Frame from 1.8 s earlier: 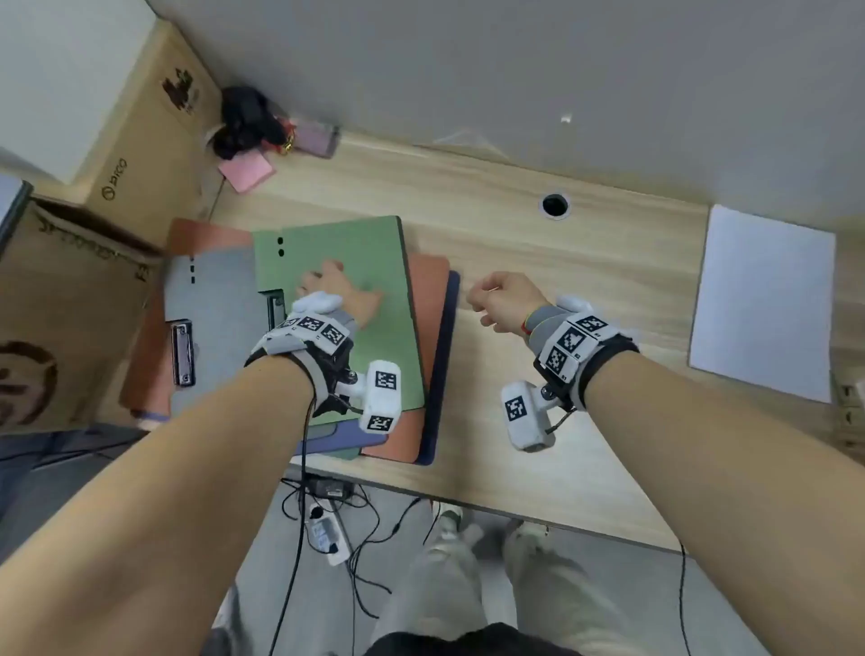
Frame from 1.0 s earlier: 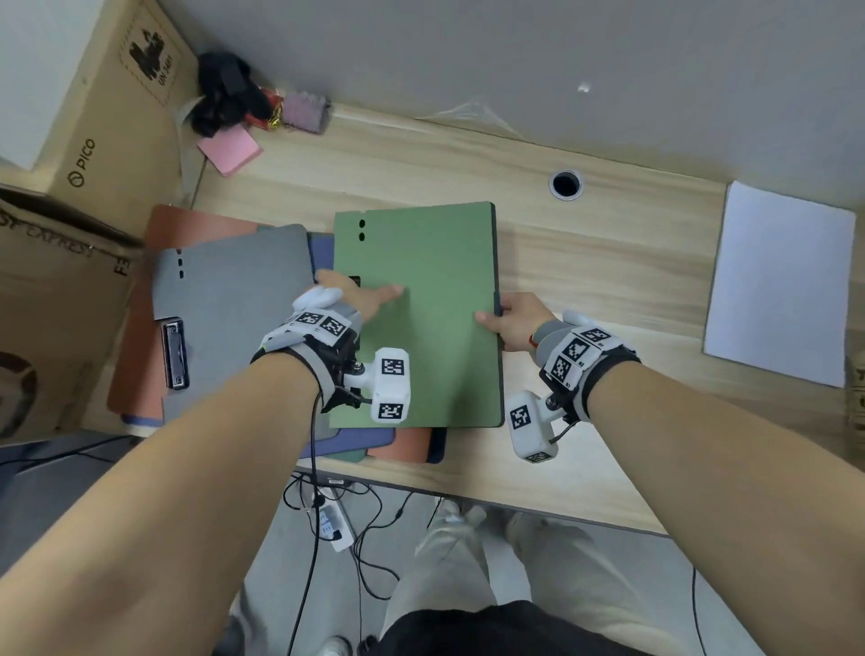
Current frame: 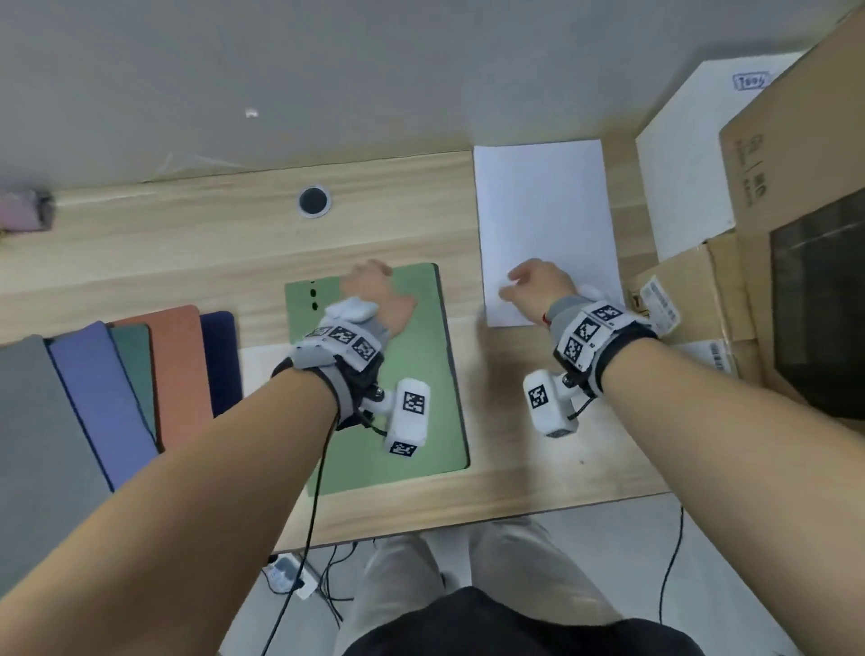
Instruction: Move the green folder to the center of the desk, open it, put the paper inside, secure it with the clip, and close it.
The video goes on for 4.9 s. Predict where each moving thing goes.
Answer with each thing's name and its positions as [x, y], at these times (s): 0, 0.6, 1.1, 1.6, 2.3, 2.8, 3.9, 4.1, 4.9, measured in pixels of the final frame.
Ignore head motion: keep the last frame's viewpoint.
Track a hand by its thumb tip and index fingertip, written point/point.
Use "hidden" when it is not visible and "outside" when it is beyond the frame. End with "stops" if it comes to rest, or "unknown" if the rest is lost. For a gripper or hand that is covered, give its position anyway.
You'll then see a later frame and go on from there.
green folder: [378, 376] [378, 376] [378, 376] [378, 376] [378, 376] [378, 376] [378, 376] [379, 376] [354, 412]
white paper sheet: [546, 230] [546, 226] [556, 222] [550, 225] [551, 224] [558, 208] [532, 338] [534, 336] [471, 357]
left hand: [409, 300]/[385, 275] [518, 284]/[488, 267] [535, 269]/[508, 283] [531, 277]/[493, 232] [513, 267]/[510, 252] [503, 254]/[515, 242] [368, 362]/[366, 277] [371, 360]/[357, 285] [359, 289]/[324, 273]
right hand: [503, 289]/[511, 276] [553, 285]/[558, 260] [552, 285]/[556, 262] [552, 288]/[557, 263] [551, 289]/[556, 265] [563, 258]/[593, 236] [565, 332]/[587, 332] [559, 327]/[582, 333] [496, 338]/[541, 328]

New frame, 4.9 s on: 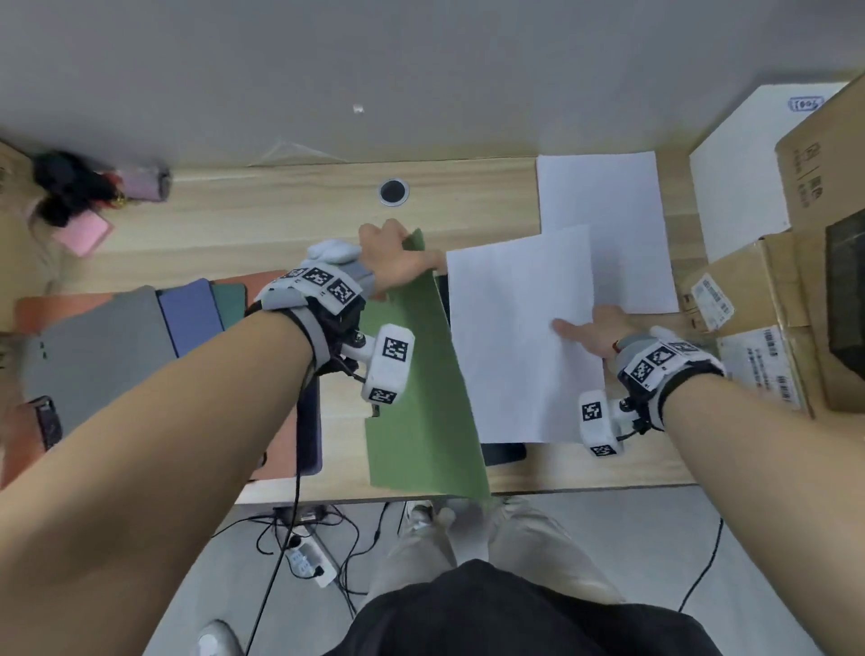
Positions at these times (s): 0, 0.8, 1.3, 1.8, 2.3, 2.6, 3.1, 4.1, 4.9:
green folder: [422, 372] [338, 390] [344, 384] [347, 383] stops
white paper sheet: [524, 338] [453, 369] [446, 379] [446, 376] [438, 375] [438, 374] [436, 376] [436, 375] [430, 380]
left hand: [444, 256]/[409, 244] [323, 366]/[321, 361] [373, 383]/[351, 375] [372, 377]/[364, 360] [375, 378]/[367, 363] [379, 378]/[368, 363] [381, 375]/[362, 365] [378, 376]/[361, 364] [271, 366]/[198, 331]
right hand: [555, 316]/[594, 314] [480, 354]/[519, 342] [476, 366]/[502, 365] [468, 360]/[507, 356] [459, 358]/[497, 357] [464, 357]/[504, 350] [461, 359]/[503, 347] [466, 359]/[495, 368] [391, 364]/[405, 337]

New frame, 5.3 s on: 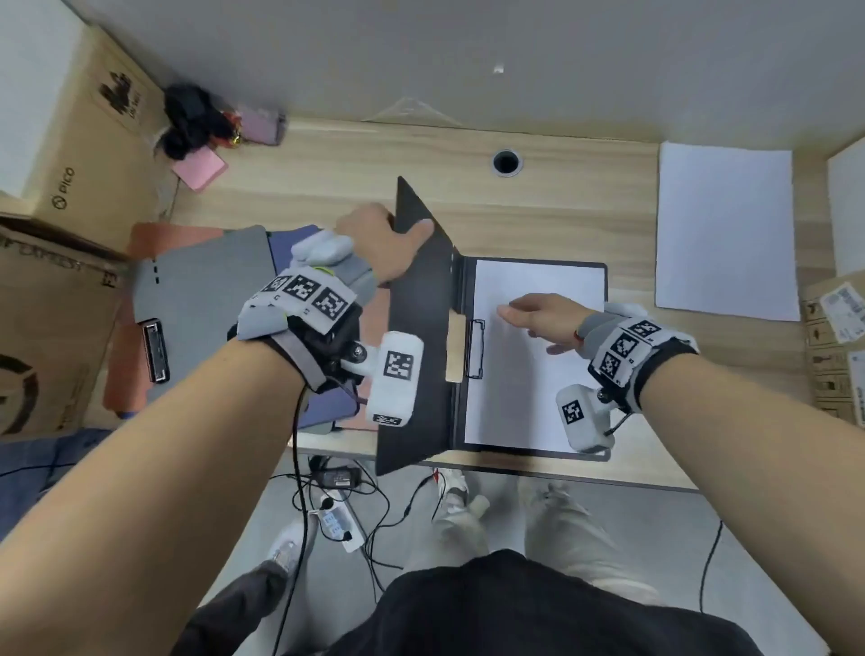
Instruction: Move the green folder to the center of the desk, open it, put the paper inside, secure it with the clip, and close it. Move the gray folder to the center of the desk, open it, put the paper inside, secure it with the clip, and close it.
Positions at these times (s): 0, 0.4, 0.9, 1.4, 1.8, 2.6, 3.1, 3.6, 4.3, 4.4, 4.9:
green folder: [459, 345] [540, 351] [536, 355] [532, 234] [516, 198] [510, 189] stops
white paper sheet: [727, 231] [727, 231] [727, 231] [727, 231] [727, 231] [727, 231] [727, 231] [727, 231] [727, 231] [727, 231] [707, 229]
left hand: [427, 217]/[391, 249] [523, 289]/[496, 281] [524, 301]/[460, 316] [470, 205]/[418, 209] [452, 214]/[381, 215] [451, 228]/[433, 223] [460, 225]/[437, 237] [476, 180]/[457, 194] [647, 267]/[635, 262] [659, 275]/[637, 262] [698, 269]/[674, 264]
right hand: [496, 305]/[508, 309] [650, 246]/[610, 289] [600, 303]/[600, 322] [633, 263]/[659, 264] [603, 226]/[608, 213] [576, 205]/[593, 204] [577, 203]/[598, 193] [604, 184]/[598, 185] [707, 286]/[709, 268] [707, 288]/[708, 270] [715, 290]/[712, 269]

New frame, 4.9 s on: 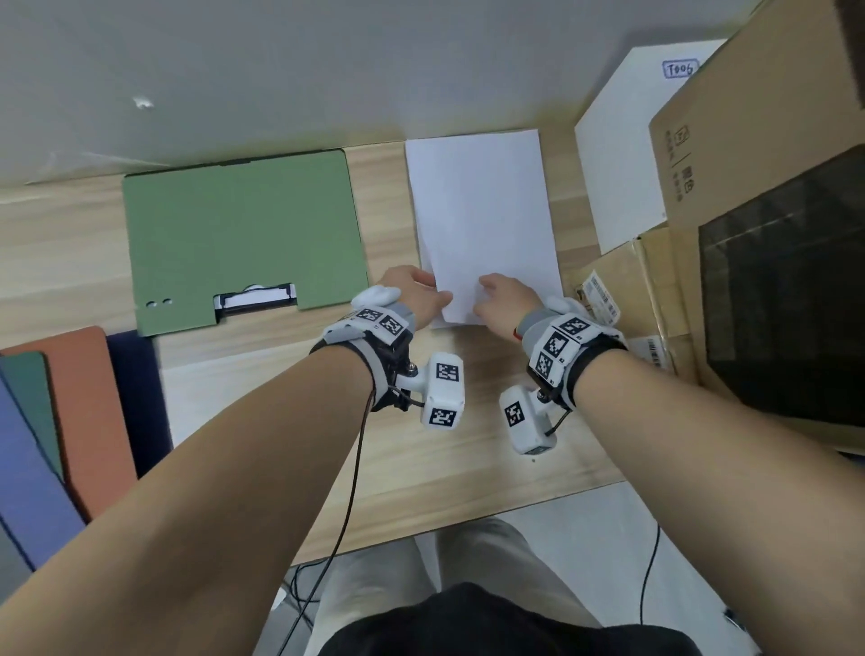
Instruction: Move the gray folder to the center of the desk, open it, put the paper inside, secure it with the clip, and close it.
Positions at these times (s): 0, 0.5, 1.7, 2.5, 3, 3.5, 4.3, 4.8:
gray folder: [9, 565] [9, 565] [9, 565] [9, 565] outside outside [260, 436] [338, 437]
white paper sheet: [482, 225] [483, 227] [491, 254] [310, 322] [163, 386] [180, 378] [450, 337] [465, 361]
left hand: [457, 291]/[437, 287] [441, 292]/[442, 274] [404, 270]/[409, 232] [51, 409]/[2, 407] outside outside [256, 375]/[219, 368] [318, 429]/[264, 429]
right hand: [483, 305]/[485, 275] [482, 306]/[486, 276] [498, 234]/[535, 245] [305, 339]/[332, 330] [115, 408]/[140, 395] [128, 400]/[149, 390] [455, 359]/[475, 354] [484, 365]/[498, 368]

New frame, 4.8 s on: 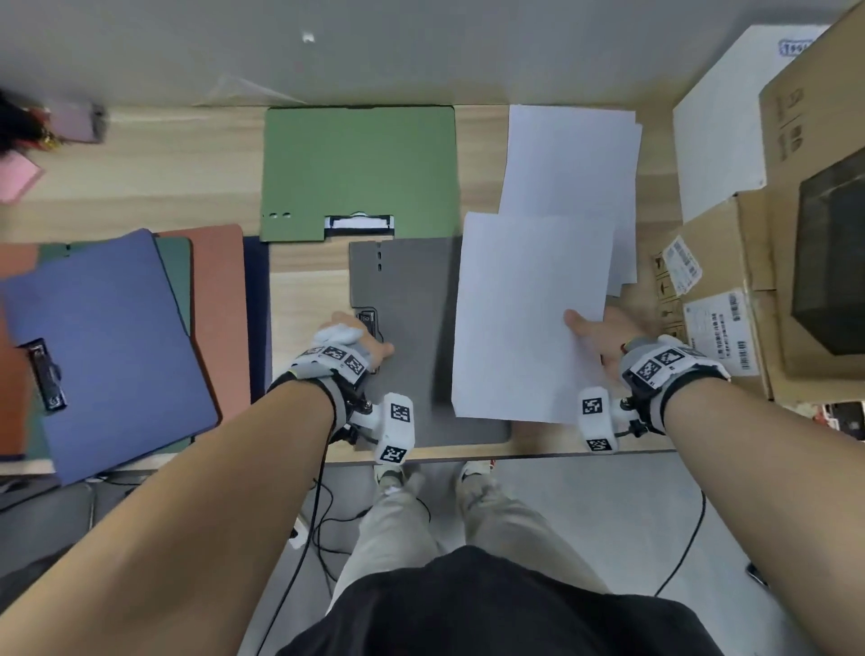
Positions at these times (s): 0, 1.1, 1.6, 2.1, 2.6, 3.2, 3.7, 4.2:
gray folder: [422, 341] [425, 372] [426, 371] [424, 369] [427, 369] [426, 368] [441, 348] [384, 362]
white paper sheet: [531, 318] [530, 307] [538, 309] [551, 317] [551, 317] [551, 315] [589, 274] [480, 326]
left hand: [396, 344]/[347, 339] [431, 338]/[423, 264] [432, 339]/[423, 264] [434, 338]/[422, 263] [434, 338]/[421, 264] [432, 335]/[424, 262] [470, 209]/[418, 236] [289, 210]/[315, 171]
right hand: [559, 306]/[567, 319] [560, 300]/[565, 307] [569, 306]/[570, 311] [583, 318]/[584, 321] [584, 318]/[585, 322] [583, 315]/[584, 320] [599, 291]/[594, 292] [510, 309]/[527, 313]

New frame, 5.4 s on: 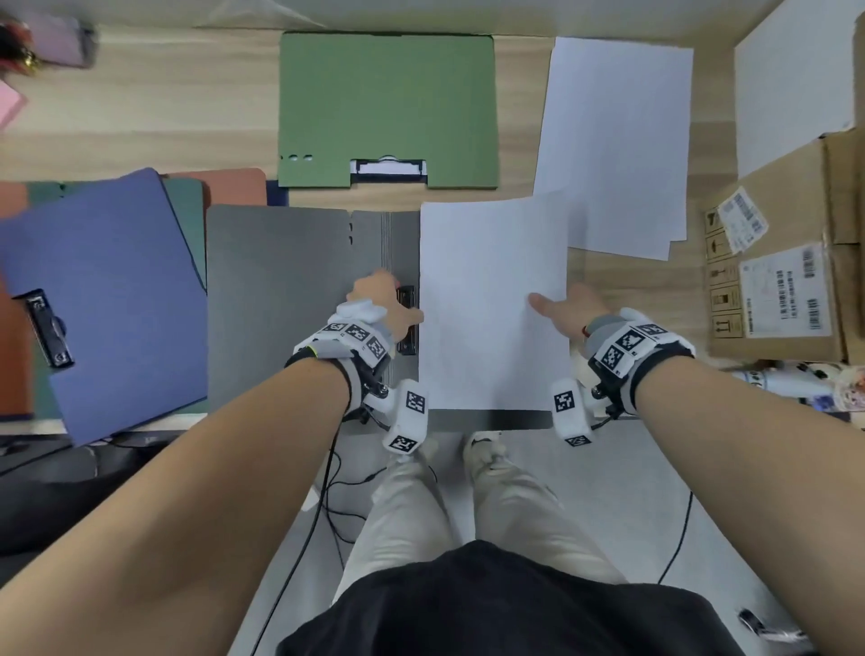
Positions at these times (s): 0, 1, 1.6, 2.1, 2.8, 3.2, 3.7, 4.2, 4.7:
gray folder: [385, 311] [376, 315] [377, 313] [376, 312] [384, 319] [368, 318] [451, 305] [473, 313] [443, 318]
white paper sheet: [493, 303] [471, 306] [471, 304] [473, 302] [472, 309] [472, 309] [472, 309] hidden hidden
left hand: [415, 313]/[394, 290] [406, 305]/[391, 278] [412, 305]/[387, 276] [407, 303]/[379, 277] [300, 301]/[226, 280] [249, 274]/[179, 281] [441, 162]/[417, 196] [438, 293]/[373, 269] [417, 280]/[343, 259]
right hand: [537, 291]/[559, 292] [508, 286]/[528, 291] [509, 286]/[528, 291] [515, 292]/[528, 295] [420, 280]/[431, 251] [413, 307]/[430, 269] [511, 135]/[473, 214] [532, 281]/[546, 288] [505, 281]/[519, 292]

